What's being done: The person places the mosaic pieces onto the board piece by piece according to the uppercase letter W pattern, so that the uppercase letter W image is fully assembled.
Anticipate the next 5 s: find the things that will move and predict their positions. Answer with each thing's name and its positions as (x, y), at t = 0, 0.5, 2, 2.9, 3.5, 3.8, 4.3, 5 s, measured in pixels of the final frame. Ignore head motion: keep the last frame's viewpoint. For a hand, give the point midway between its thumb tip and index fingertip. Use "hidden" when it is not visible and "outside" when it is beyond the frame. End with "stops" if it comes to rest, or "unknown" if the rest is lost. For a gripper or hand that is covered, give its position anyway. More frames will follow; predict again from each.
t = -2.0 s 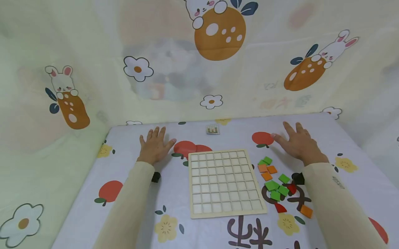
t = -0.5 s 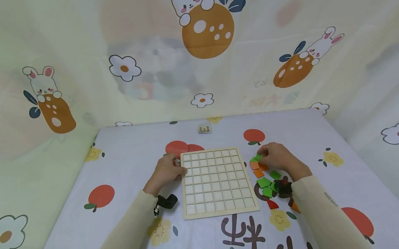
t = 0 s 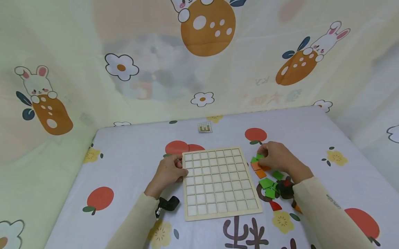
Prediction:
green square tile: (260, 157) (255, 156) (232, 167) stops
right hand: (264, 158) (259, 156) (238, 167) (238, 166) (244, 163) (255, 162) (259, 164) (260, 165)

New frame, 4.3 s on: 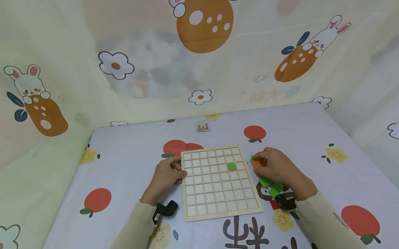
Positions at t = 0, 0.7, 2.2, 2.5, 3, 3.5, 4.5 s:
orange square tile: (256, 164) (254, 165) (246, 164) (239, 169) (235, 173) stops
right hand: (259, 163) (259, 163) (253, 164) (245, 169) (242, 172) stops

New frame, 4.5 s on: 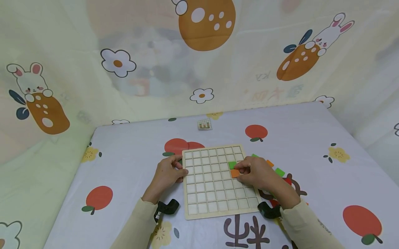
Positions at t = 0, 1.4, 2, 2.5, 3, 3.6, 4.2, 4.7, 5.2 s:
green square tile: (267, 181) (267, 181) (267, 181) (267, 181) (263, 179) (248, 178) (240, 181) stops
right hand: (242, 172) (246, 169) (266, 175) (268, 179) (265, 179) (252, 179) (245, 182) stops

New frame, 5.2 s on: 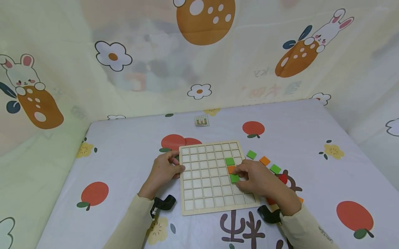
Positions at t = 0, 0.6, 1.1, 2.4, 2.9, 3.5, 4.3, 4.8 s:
right hand: (241, 178) (241, 178) (241, 178) (273, 175) (287, 177) stops

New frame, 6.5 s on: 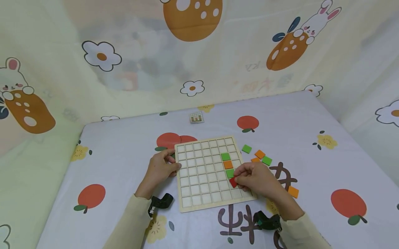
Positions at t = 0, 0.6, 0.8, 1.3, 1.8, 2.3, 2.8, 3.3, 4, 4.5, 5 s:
green square tile: (268, 176) (268, 176) (268, 176) (268, 176) (268, 176) (268, 176) (269, 177) (267, 175) (254, 176) (240, 181) (229, 182)
right hand: (241, 177) (239, 176) (239, 177) (239, 177) (258, 165) (269, 175) (271, 176) (270, 172) (260, 173) (246, 179) (236, 182)

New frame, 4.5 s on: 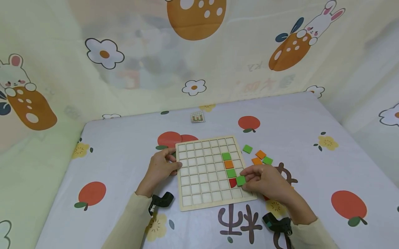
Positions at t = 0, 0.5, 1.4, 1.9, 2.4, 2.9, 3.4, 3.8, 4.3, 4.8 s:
green square tile: (241, 181) (230, 182) (224, 183) stops
orange square tile: (290, 190) (290, 190) (290, 190) (290, 190) (290, 190) (290, 190) (289, 190) (288, 189) (283, 188) (272, 183)
right hand: (247, 179) (236, 182) (231, 183) (231, 183) (231, 183) (244, 176) (280, 178) (288, 186) (283, 185) (274, 178)

